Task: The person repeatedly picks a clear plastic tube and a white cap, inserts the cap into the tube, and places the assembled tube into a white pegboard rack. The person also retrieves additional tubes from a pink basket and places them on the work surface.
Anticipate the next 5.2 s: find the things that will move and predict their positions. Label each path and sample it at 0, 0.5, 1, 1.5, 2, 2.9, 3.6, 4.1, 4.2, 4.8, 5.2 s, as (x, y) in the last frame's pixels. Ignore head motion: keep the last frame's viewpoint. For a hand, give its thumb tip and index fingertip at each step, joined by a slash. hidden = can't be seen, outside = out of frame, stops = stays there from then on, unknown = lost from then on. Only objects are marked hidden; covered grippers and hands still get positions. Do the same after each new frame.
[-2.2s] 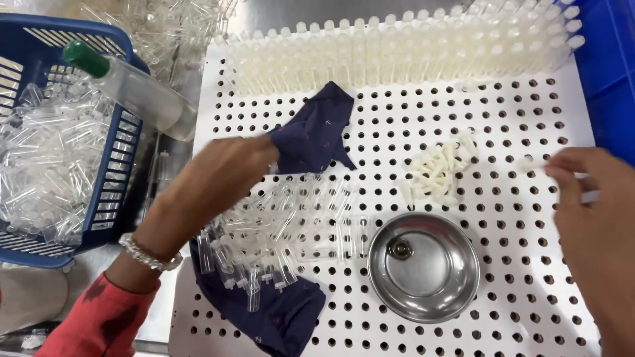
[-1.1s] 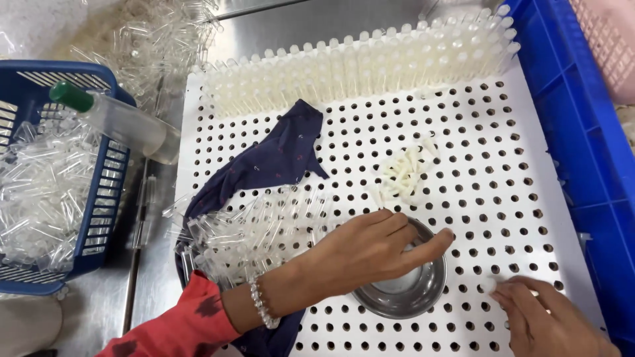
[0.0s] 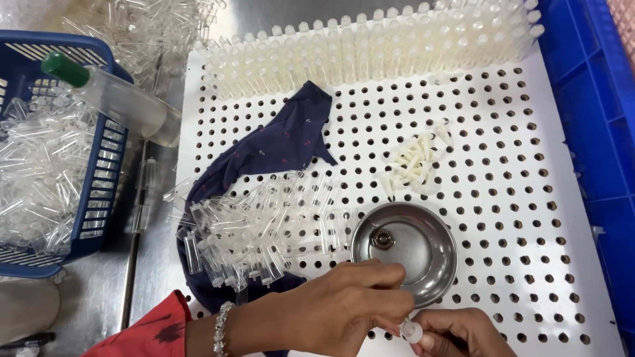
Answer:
white plastic cap: (412, 331) (195, 46) hidden hidden hidden hidden hidden hidden hidden hidden hidden
white plastic cap: hidden hidden (439, 142) (519, 145) (505, 236) (430, 291) (415, 327) (398, 317) (398, 316) (402, 306) (403, 329)
clear plastic tube: hidden hidden hidden hidden hidden (401, 292) (398, 323) (375, 301) (374, 301) (376, 300) (376, 328)
left hand: (376, 315)/(384, 322) (195, 49)/(184, 49) (219, 76)/(219, 67) (310, 189)/(309, 180) (366, 184)/(389, 175) (406, 309)/(389, 297) (374, 337)/(378, 344) (380, 316)/(362, 300) (381, 315)/(363, 298) (379, 316)/(367, 294) (392, 327)/(387, 317)
right hand: (420, 332)/(425, 353) (473, 184)/(480, 181) (449, 151)/(459, 148) (535, 154)/(541, 142) (502, 246)/(508, 239) (439, 299)/(437, 281) (427, 321)/(421, 324) (414, 315)/(404, 336) (416, 312)/(401, 330) (414, 315)/(413, 307) unknown

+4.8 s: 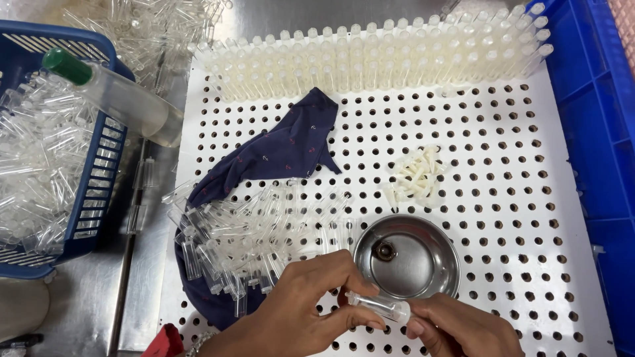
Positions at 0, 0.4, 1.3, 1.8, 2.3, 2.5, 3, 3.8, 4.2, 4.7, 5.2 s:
white plastic cap: (400, 311) (404, 337) hidden hidden (556, 140) (474, 156) (462, 157) (488, 242) (486, 319) (446, 308) (428, 353)
clear plastic tube: (374, 304) (377, 335) hidden hidden hidden hidden hidden hidden hidden hidden hidden
clear plastic tube: hidden hidden hidden hidden hidden hidden hidden (319, 149) (422, 257) (418, 275) (402, 347)
left hand: (379, 322)/(367, 299) (393, 335)/(388, 324) unknown

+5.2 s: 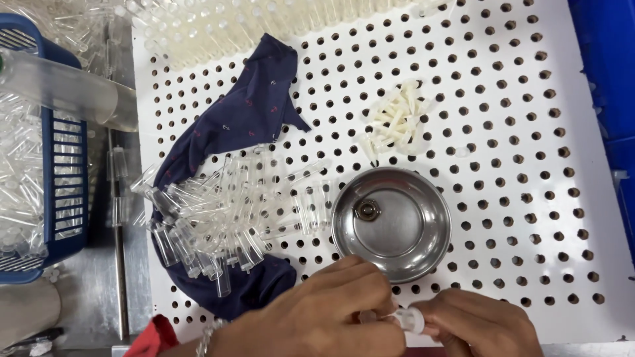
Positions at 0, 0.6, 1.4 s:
left hand: (395, 348)/(367, 337) (240, 199)/(247, 207) (203, 119)/(204, 116)
right hand: (440, 318)/(422, 307) (423, 266)/(408, 244) (450, 172)/(449, 148)

